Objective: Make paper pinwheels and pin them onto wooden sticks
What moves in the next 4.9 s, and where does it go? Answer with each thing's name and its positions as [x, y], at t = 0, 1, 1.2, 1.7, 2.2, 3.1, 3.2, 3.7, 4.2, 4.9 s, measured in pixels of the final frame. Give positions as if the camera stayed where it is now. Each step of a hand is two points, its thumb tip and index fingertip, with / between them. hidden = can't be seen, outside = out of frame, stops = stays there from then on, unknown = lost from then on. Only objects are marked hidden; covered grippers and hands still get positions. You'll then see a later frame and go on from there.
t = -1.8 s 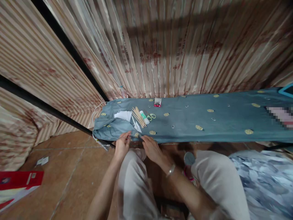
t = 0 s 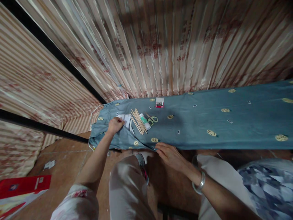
white paper square: [120, 120] [159, 118] [182, 127] [190, 135] [182, 131] [179, 129] [179, 130] [177, 128] [178, 127] [182, 126]
left hand: [123, 122]/[122, 123] [157, 122]/[159, 123] [177, 131]/[178, 132] [182, 128]/[180, 131] [174, 125]/[172, 124] [175, 133]/[177, 133] [174, 133]/[176, 132] [176, 141]/[181, 133] [172, 131]/[175, 125] [176, 133]/[181, 127]
right hand: [158, 150]/[153, 150] [177, 136]/[172, 134] [192, 131]/[195, 120] [186, 125]/[185, 127] [197, 124]/[192, 117] [186, 132]/[185, 133] [185, 129]/[184, 131] [181, 127]/[179, 128] [184, 126]/[182, 127] [187, 126]/[185, 128]

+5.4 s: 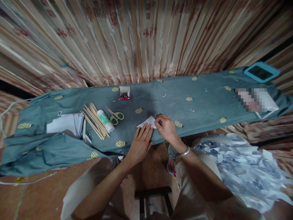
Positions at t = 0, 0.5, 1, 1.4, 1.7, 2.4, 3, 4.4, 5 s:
white paper square: [148, 123] [149, 123] [150, 123] [151, 124] [150, 124] [154, 126] [150, 129] stops
left hand: [150, 141]/[153, 129] [150, 141]/[153, 128] [148, 142]/[151, 130] [139, 143]/[141, 131] [140, 139]/[141, 126] [145, 133]/[150, 131] [145, 137]/[147, 135] [147, 145]/[151, 133] [147, 146]/[150, 133]
right hand: [156, 121]/[155, 124] [156, 121]/[155, 123] [157, 126]/[159, 116] [166, 128]/[165, 120] [156, 128]/[156, 124] [165, 129]/[156, 125] [158, 131]/[155, 132] [152, 125]/[152, 127] [152, 125]/[151, 126]

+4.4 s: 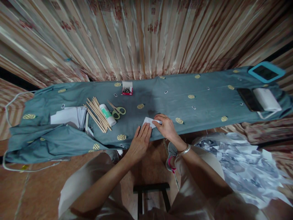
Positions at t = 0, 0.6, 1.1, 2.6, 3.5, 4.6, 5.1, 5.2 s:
white paper square: [150, 123] [150, 123] [151, 123] [149, 120] [138, 125] [113, 119] [127, 110] [128, 108]
green-handled scissors: [117, 110] [117, 110] [117, 110] [117, 110] [117, 110] [141, 121] [146, 123] [148, 123]
left hand: [147, 140]/[152, 128] [147, 140]/[150, 128] [146, 141]/[149, 129] [135, 130]/[132, 119] [133, 125]/[133, 123] [108, 119]/[107, 115] [125, 111]/[122, 113] [128, 112]/[124, 112]
right hand: [153, 121]/[153, 122] [152, 120]/[152, 122] [158, 123]/[159, 115] [161, 122]/[160, 123] [150, 121]/[146, 121] [144, 125]/[144, 117] [148, 130]/[146, 123] [151, 129]/[147, 121]

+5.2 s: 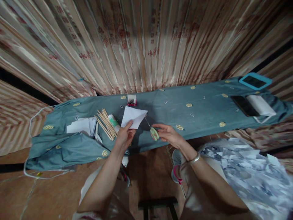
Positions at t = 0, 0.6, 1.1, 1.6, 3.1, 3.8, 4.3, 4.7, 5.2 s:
white paper square: [134, 117] [148, 121] [153, 124] [140, 114] [141, 116] [142, 117] stops
green-handled scissors: [152, 130] [168, 115] [173, 115] [159, 135] [154, 135] stops
left hand: [134, 120]/[131, 121] [148, 121]/[145, 118] [153, 122]/[149, 124] [137, 116]/[138, 116] [138, 118]/[140, 120] [139, 119]/[141, 121] stops
right hand: [154, 135]/[151, 128] [166, 117]/[164, 114] [164, 118]/[164, 115] [155, 138]/[151, 138] [151, 140]/[149, 140] stops

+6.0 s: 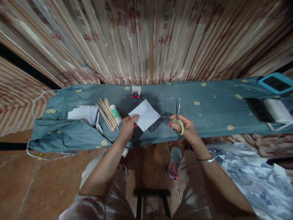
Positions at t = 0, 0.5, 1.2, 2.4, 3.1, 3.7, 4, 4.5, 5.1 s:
white paper square: [145, 116] [155, 121] [139, 111] [141, 112] [141, 112] [143, 114] [145, 114] [145, 114] [139, 109]
green-handled scissors: [178, 119] [169, 118] [158, 134] [154, 136] [154, 135] [155, 134] [155, 133] [155, 133] [157, 135]
left hand: [139, 115]/[139, 117] [153, 123]/[157, 122] [143, 115]/[141, 112] [145, 116]/[143, 112] [145, 117]/[142, 115] [147, 119]/[145, 119] [148, 120]/[146, 119] [148, 120]/[146, 120] [142, 115]/[141, 114]
right hand: [170, 124]/[170, 120] [160, 122]/[164, 117] [153, 139]/[152, 138] [149, 140]/[150, 143] [148, 141]/[151, 142] [149, 140]/[151, 141] [148, 140]/[151, 141] [148, 139]/[152, 141] [151, 139]/[153, 141]

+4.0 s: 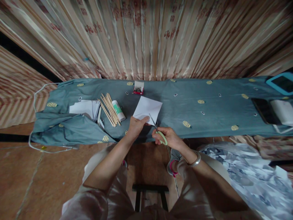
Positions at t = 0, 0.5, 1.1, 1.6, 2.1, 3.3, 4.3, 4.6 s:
white paper square: [147, 111] [147, 111] [142, 105] [156, 117] [161, 120] [140, 106] [143, 107] [142, 107]
green-handled scissors: [157, 130] [157, 130] [159, 132] [178, 113] [179, 109] [158, 129] [156, 130] [156, 130]
left hand: [151, 117]/[148, 116] [150, 117]/[148, 116] [144, 111]/[143, 111] [156, 121]/[154, 119] [158, 123]/[156, 125] [137, 106]/[143, 105] [140, 108]/[144, 106] [139, 109]/[144, 106]
right hand: [151, 137]/[153, 138] [151, 136]/[154, 138] [154, 136]/[155, 138] [172, 114]/[168, 114] [168, 111]/[171, 110] [153, 133]/[152, 135] [151, 134]/[151, 137] [150, 134]/[151, 138]

